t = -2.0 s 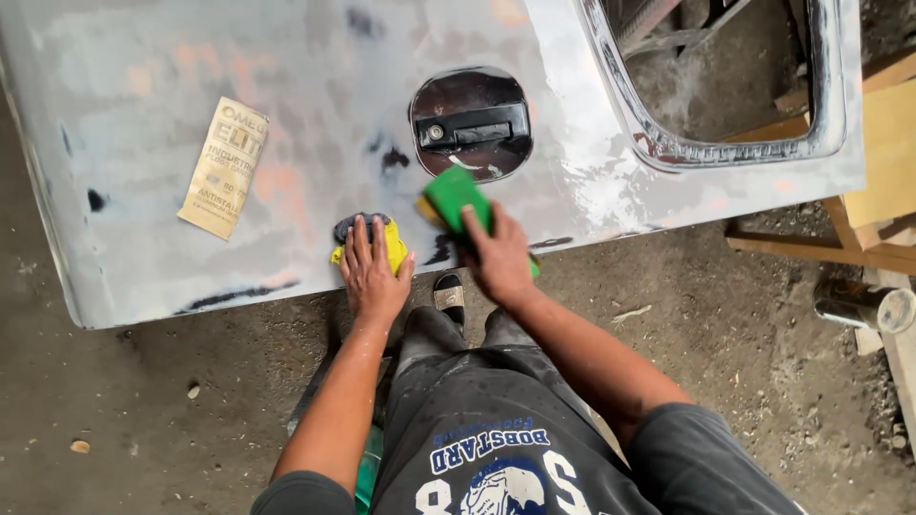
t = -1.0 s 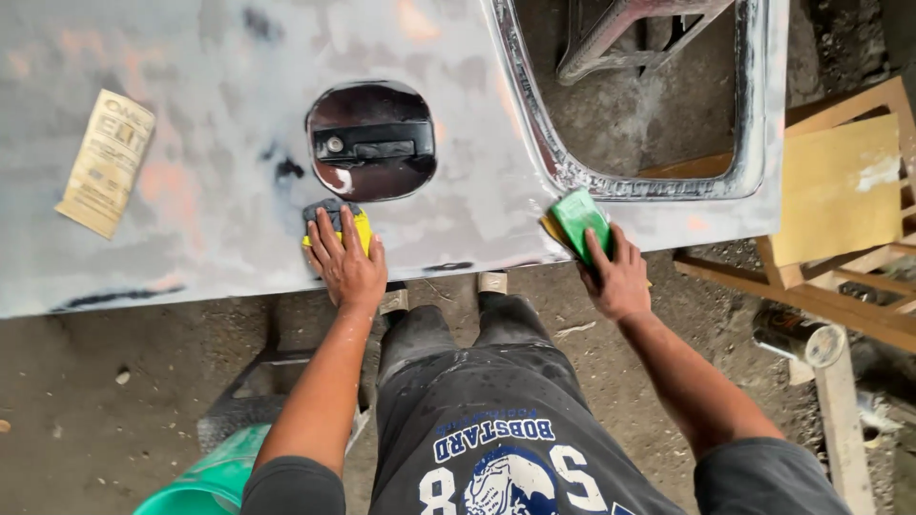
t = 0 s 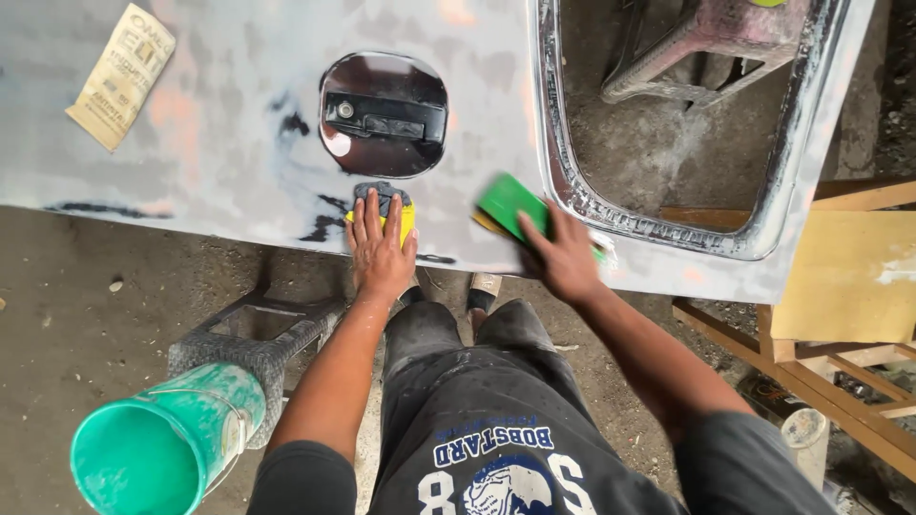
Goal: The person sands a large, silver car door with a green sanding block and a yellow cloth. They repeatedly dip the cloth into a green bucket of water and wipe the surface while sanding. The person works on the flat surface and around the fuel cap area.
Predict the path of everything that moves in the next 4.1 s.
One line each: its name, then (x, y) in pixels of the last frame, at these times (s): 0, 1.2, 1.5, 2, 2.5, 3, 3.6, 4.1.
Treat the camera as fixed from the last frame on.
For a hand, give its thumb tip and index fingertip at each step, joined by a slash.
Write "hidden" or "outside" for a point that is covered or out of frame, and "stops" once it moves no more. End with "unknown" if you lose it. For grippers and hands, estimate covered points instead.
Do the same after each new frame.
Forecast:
green sanding block: (532, 223) (580, 261) (519, 167) (486, 227) (462, 174) (492, 104) (496, 155) (479, 171)
yellow and grey cloth: (382, 213) (378, 215) (378, 218) (371, 214) (372, 212) (383, 213) (378, 212) (324, 134)
left hand: (413, 235)/(394, 196) (411, 235)/(393, 197) (411, 239)/(392, 200) (395, 245)/(390, 205) (399, 240)/(395, 200) (403, 245)/(402, 206) (400, 244)/(398, 202) (356, 135)/(346, 118)
right hand: (523, 254)/(520, 214) (563, 289)/(565, 254) (502, 197)/(512, 153) (473, 260)/(481, 216) (453, 211)/(454, 157) (482, 145)/(476, 91) (487, 189)/(483, 142) (471, 204)/(472, 159)

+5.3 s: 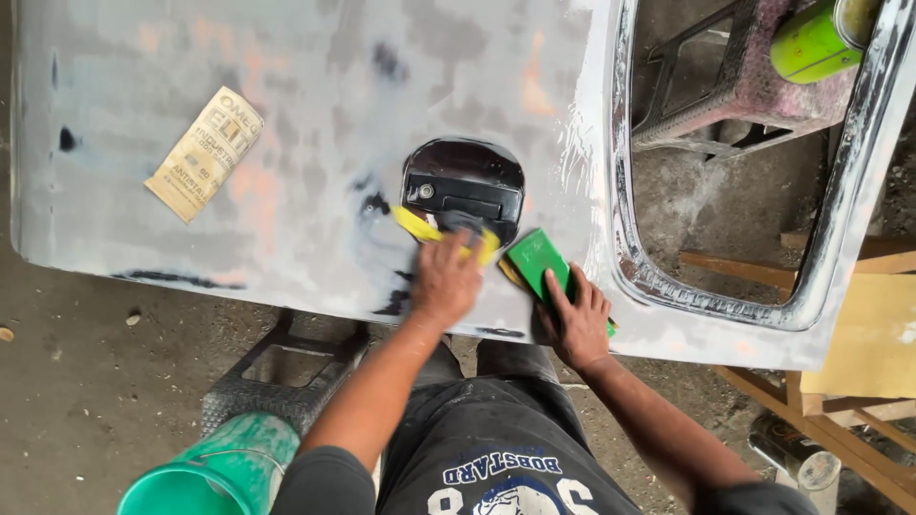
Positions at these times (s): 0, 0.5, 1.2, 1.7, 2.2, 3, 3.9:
green sanding block: (552, 283) (558, 236) (493, 297) (491, 326) (479, 332) (570, 347) (563, 310)
yellow and grey cloth: (451, 235) (369, 227) (397, 269) (414, 278) (410, 280) (415, 275) (460, 278)
left hand: (479, 272)/(477, 239) (391, 260)/(380, 235) (420, 310)/(419, 284) (425, 319)/(432, 291) (426, 315)/(429, 285) (441, 309)/(433, 280) (484, 314)/(480, 282)
right hand: (542, 309)/(550, 269) (542, 266)/(557, 221) (478, 323)/(491, 286) (474, 349)/(493, 316) (459, 357)/(470, 320) (564, 373)/(566, 337) (556, 338)/(555, 303)

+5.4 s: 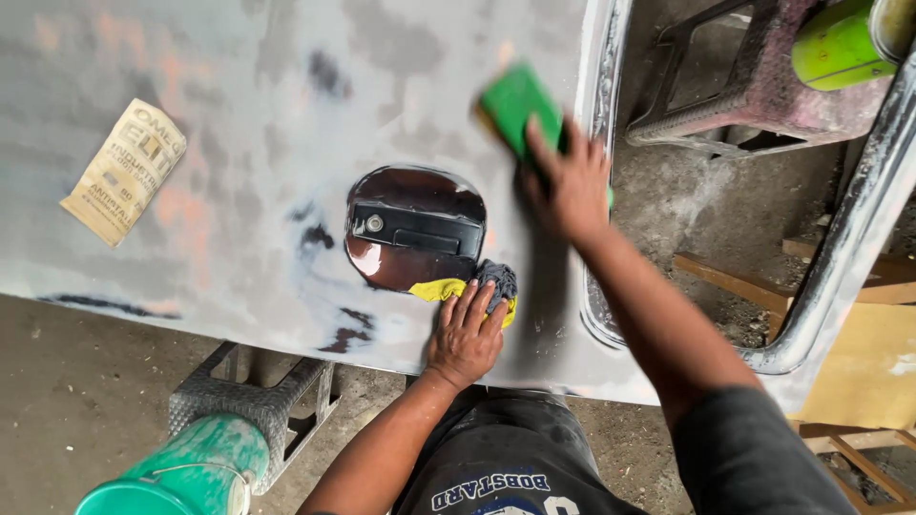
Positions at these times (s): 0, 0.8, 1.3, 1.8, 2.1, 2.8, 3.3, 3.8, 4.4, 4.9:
green sanding block: (537, 136) (562, 67) (533, 265) (546, 156) (534, 206) (563, 339) (562, 352) (572, 354) (800, 423) (488, 355)
yellow and grey cloth: (478, 292) (477, 291) (472, 296) (475, 298) (473, 301) (475, 209) (525, 179) (485, 339) (645, 381) (410, 331)
left hand: (499, 332)/(504, 301) (498, 332)/(502, 302) (494, 333)/(497, 303) (495, 337)/(500, 308) (494, 337)/(500, 306) (477, 235)/(485, 209) (546, 221)/(554, 181) (501, 377)/(503, 343) (638, 411)/(655, 385) (441, 356)/(423, 328)
right hand: (529, 178)/(530, 123) (551, 115)/(553, 54) (527, 294)/(518, 254) (540, 196)/(541, 140) (532, 245)/(524, 200) (551, 375)/(564, 337) (548, 383)/(559, 346) (557, 384)/(568, 347) (768, 423)/(820, 412) (485, 391)/(480, 351)

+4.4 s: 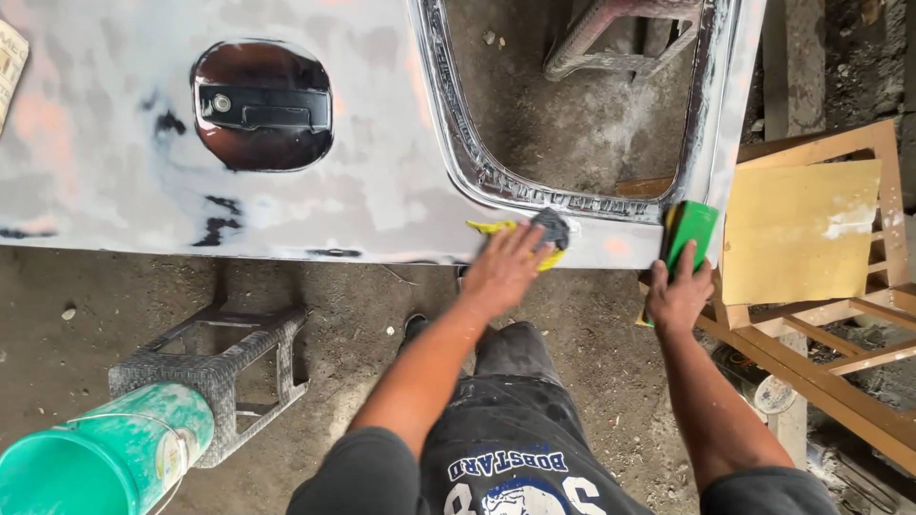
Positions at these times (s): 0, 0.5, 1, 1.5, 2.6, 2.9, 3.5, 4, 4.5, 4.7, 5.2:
green sanding block: (683, 255) (367, 226) (553, 207) (461, 202) (462, 227) (468, 222) (470, 228) (470, 225) (368, 198) (410, 205) (407, 207)
yellow and grey cloth: (532, 236) (287, 218) (305, 216) (307, 222) (313, 226) (337, 209) (355, 207) (352, 204) (281, 201) (282, 208) (289, 207)
left hand: (530, 266)/(542, 238) (327, 242)/(301, 214) (342, 240)/(319, 208) (343, 248)/(319, 213) (347, 253)/(326, 219) (412, 230)/(350, 196) (428, 229)/(367, 191) (418, 224)/(366, 189) (316, 218)/(286, 191) (313, 222)/(283, 195) (320, 218)/(291, 191)
right hand: (658, 264)/(696, 238) (373, 265)/(357, 221) (530, 222)/(554, 191) (447, 232)/(457, 189) (460, 265)/(474, 217) (465, 266)/(479, 218) (467, 270)/(475, 223) (457, 257)/(474, 219) (362, 230)/(356, 181) (405, 242)/(401, 195) (398, 235)/(394, 194)

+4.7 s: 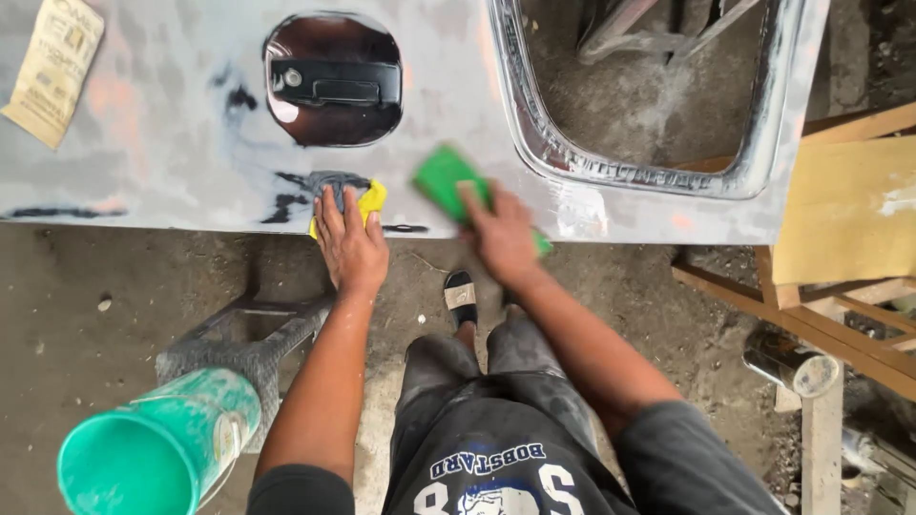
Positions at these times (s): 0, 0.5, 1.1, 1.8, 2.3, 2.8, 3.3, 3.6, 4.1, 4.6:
green sanding block: (472, 199) (472, 201) (588, 207) (728, 183) (727, 196) (464, 206) (678, 187) (485, 164) (629, 193) (541, 194)
yellow and grey cloth: (345, 202) (351, 201) (353, 204) (594, 172) (541, 170) (355, 168) (352, 163) (356, 163) (337, 184) (350, 221)
left hand: (375, 216)/(346, 188) (381, 212)/(353, 185) (388, 219)/(361, 191) (625, 201)/(623, 166) (556, 199)/(558, 165) (385, 188)/(356, 159) (378, 192)/(353, 162) (377, 191)/(354, 161) (371, 205)/(344, 179) (379, 240)/(348, 219)
right hand: (466, 236)/(466, 189) (461, 230)/(461, 187) (566, 223)/(592, 189) (700, 202)/(744, 171) (698, 211)/(743, 184) (459, 244)/(454, 191) (649, 197)/(691, 170) (472, 195)/(478, 142) (601, 214)/(635, 177) (539, 226)/(536, 179)

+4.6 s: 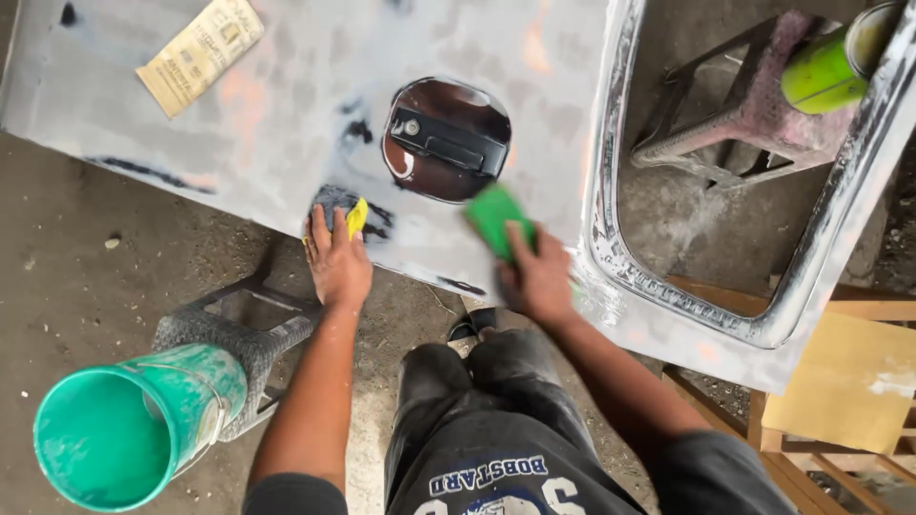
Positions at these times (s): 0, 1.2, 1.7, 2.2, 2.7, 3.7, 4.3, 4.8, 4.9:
green sanding block: (512, 237) (396, 226) (517, 278) (298, 268) (491, 298) (319, 258) (421, 272) (349, 143) (343, 131)
yellow and grey cloth: (338, 213) (239, 229) (239, 232) (228, 231) (196, 228) (188, 233) (188, 228) (184, 230) (180, 227)
left hand: (359, 238)/(337, 211) (256, 254)/(245, 220) (253, 260)/(247, 226) (246, 260)/(240, 224) (217, 249)/(204, 217) (209, 251)/(195, 219) (210, 257)/(199, 221) (206, 255)/(195, 222) (202, 254)/(190, 220)
right hand: (504, 266)/(511, 223) (376, 248)/(394, 213) (490, 288)/(526, 261) (286, 298)/(279, 251) (464, 302)/(501, 279) (310, 288)/(308, 242) (395, 280)/(429, 250) (333, 175)/(331, 121) (325, 156)/(333, 107)

